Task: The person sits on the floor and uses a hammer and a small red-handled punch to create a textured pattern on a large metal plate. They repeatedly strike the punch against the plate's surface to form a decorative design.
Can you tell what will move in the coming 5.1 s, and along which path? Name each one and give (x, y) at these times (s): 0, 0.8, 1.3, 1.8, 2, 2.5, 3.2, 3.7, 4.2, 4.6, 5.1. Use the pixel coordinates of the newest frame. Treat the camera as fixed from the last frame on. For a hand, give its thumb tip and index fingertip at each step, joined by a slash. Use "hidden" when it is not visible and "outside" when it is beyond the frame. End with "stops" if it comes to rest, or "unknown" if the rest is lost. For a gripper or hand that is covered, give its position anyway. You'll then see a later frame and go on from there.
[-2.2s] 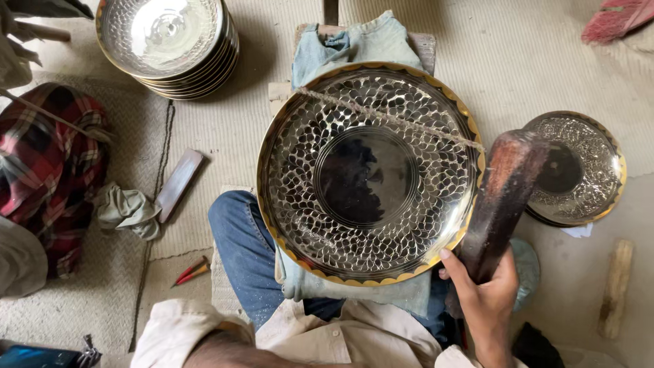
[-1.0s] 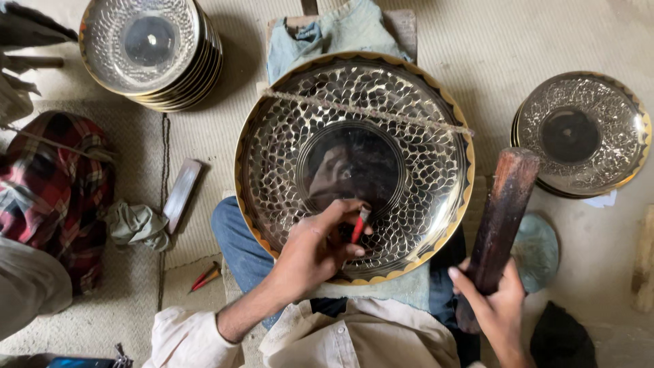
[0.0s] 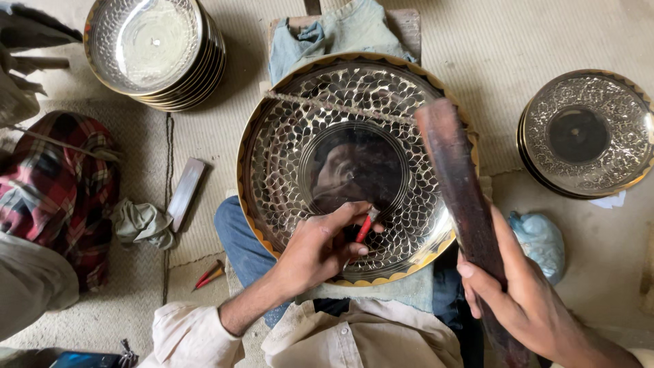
dark wooden mallet stick: (470, 220) (420, 225) (445, 223) (451, 226) (451, 226) (424, 237) (426, 240) (463, 238) (523, 215) (454, 189) (427, 219)
small red-handled punch: (365, 228) (367, 229) (367, 231) (369, 229) (369, 229) (366, 233) (362, 235) (350, 217) (353, 225) stops
left hand: (345, 248)/(370, 206) (340, 253)/(374, 206) (339, 256)/(376, 208) (345, 253)/(375, 209) (345, 253)/(376, 210) (349, 254)/(377, 212) (350, 251)/(372, 211) (353, 238)/(353, 204) (355, 243)/(351, 208) stops
right hand: (454, 273)/(463, 211) (452, 275)/(461, 217) (456, 276)/(465, 216) (451, 289)/(451, 224) (452, 280)/(460, 220) (461, 291)/(467, 229) (466, 299)/(470, 236) (458, 304)/(488, 239) (477, 268)/(504, 241) (490, 251)/(483, 188) (488, 261)/(452, 195)

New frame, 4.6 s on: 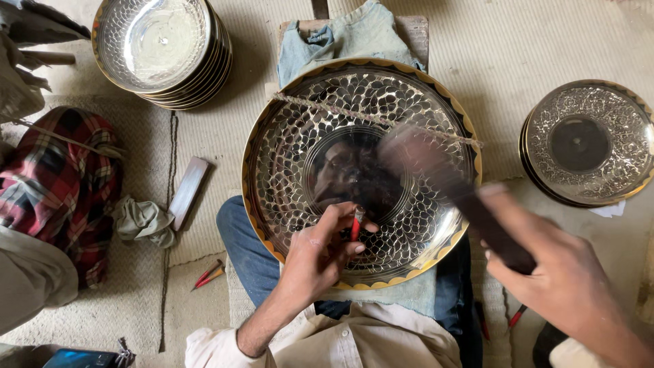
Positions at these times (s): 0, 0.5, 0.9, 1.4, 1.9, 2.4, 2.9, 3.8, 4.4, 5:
dark wooden mallet stick: (458, 194) (430, 223) (453, 185) (431, 215) (448, 209) (480, 222) (536, 268) (438, 238) (513, 211) (489, 226)
small red-handled punch: (356, 227) (358, 228) (359, 226) (359, 228) (360, 229) (352, 215) (389, 243) stops
left hand: (358, 245)/(354, 210) (353, 245)/(357, 212) (357, 244)/(358, 214) (357, 246)/(360, 213) (361, 248)/(363, 215) (355, 234)/(366, 204) (368, 248)/(406, 229) (370, 251)/(408, 230) (376, 253)/(408, 230) (369, 255)/(409, 232)
right hand: (492, 257)/(487, 194) (490, 267)/(456, 200) (485, 254)/(466, 182) (484, 266)/(465, 189) (485, 267)/(469, 191) (475, 273)/(494, 229) (468, 291)/(505, 276) (465, 282)/(497, 232) (460, 278)/(481, 227) (461, 274)/(498, 225)

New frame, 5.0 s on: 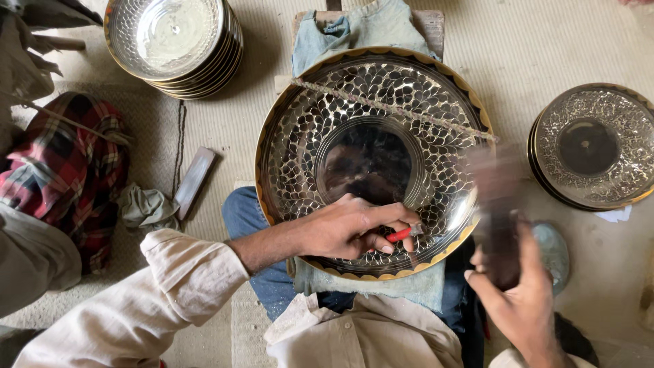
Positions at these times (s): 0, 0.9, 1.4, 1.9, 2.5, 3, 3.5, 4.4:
dark wooden mallet stick: (499, 220) (459, 229) (534, 242) (496, 237) (509, 202) (454, 224) (496, 224) (571, 260)
small red-handled punch: (401, 234) (395, 227) (393, 216) (395, 225) stops
left hand: (377, 244)/(419, 222) (384, 235)/(414, 213) (383, 233)/(407, 203) (387, 241)/(414, 213) (386, 236)/(416, 212) (375, 234)/(416, 217) (374, 234)/(416, 218) (391, 236)/(418, 212)
right hand: (469, 268)/(508, 219) (463, 276)/(490, 236) (465, 267)/(501, 250) (479, 268)/(509, 249) (467, 266)/(484, 218) (478, 271)/(495, 220) (485, 275)/(504, 223) (497, 268)/(581, 247)

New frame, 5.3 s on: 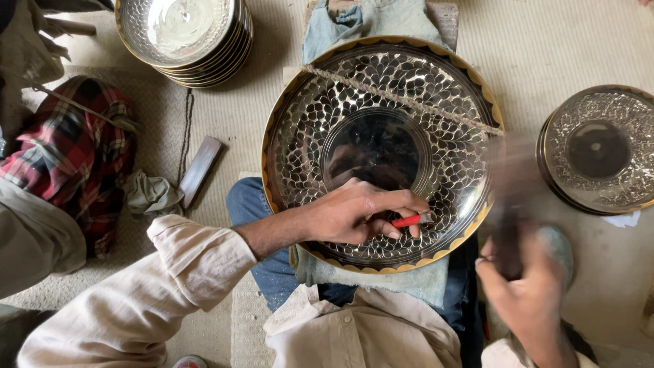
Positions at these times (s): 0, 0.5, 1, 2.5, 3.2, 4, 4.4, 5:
dark wooden mallet stick: (511, 210) (458, 220) (503, 218) (567, 234) (463, 224) (507, 208) (472, 215) (464, 212)
right hand: (479, 262)/(512, 218) (480, 266)/(511, 212) (482, 270)/(506, 219) (492, 270)/(555, 233) (484, 267)/(514, 220) (483, 263)/(525, 205) (484, 262)/(510, 214) (487, 258)/(517, 218)

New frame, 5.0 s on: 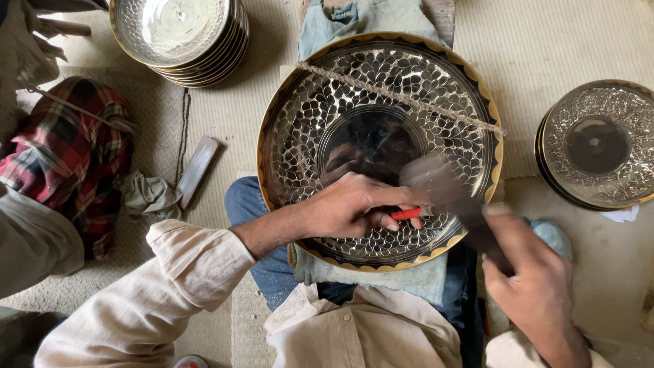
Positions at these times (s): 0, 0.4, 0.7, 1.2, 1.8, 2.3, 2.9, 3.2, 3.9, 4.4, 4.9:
dark wooden mallet stick: (462, 210) (523, 197) (463, 215) (499, 204) (526, 239) (574, 224) (500, 183) (492, 173) (468, 187) (511, 180) (506, 191)
small red-handled punch: (408, 214) (407, 211) (406, 215) (408, 211) (396, 176) (408, 191) (408, 192) stops
left hand: (389, 225)/(430, 198) (383, 221)/(427, 195) (379, 223)/(428, 198) (391, 221)/(429, 196) (394, 197)/(410, 167) (400, 206)/(419, 175) (399, 204)/(420, 175) (397, 202)/(423, 176) (399, 205)/(429, 177) (399, 208)/(428, 177) (403, 213)/(427, 180)
right hand: (486, 255)/(515, 214) (483, 256)/(511, 203) (484, 257)/(510, 205) (481, 255)/(522, 208) (470, 263)/(512, 235) (487, 254)/(520, 243) (506, 233)/(536, 182) (496, 231)/(520, 169) (496, 237)/(517, 171) (501, 242)/(524, 179) (495, 251)/(524, 192)

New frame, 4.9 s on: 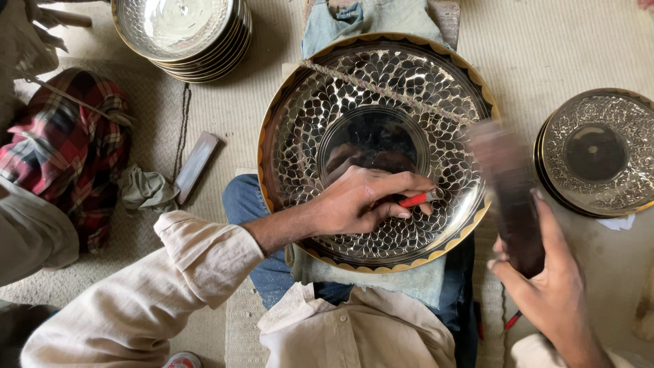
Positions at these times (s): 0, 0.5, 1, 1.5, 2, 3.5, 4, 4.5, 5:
dark wooden mallet stick: (511, 197) (481, 207) (516, 196) (501, 183) (468, 196) (517, 173) (513, 174) (463, 192) (499, 183)
small red-handled punch: (415, 200) (413, 201) (406, 189) (406, 193) stops
left hand: (407, 216)/(434, 183) (407, 215)/(437, 184) (399, 204)/(422, 175) (393, 204)/(418, 180) (400, 209)/(424, 180) stops
right hand: (497, 257)/(529, 199) (501, 261)/(526, 201) (493, 247)/(535, 193) (501, 234)/(530, 176) (500, 241)/(517, 176) (496, 235)/(528, 167) (492, 234)/(514, 169) (498, 231)/(523, 168) (492, 231)/(528, 163)

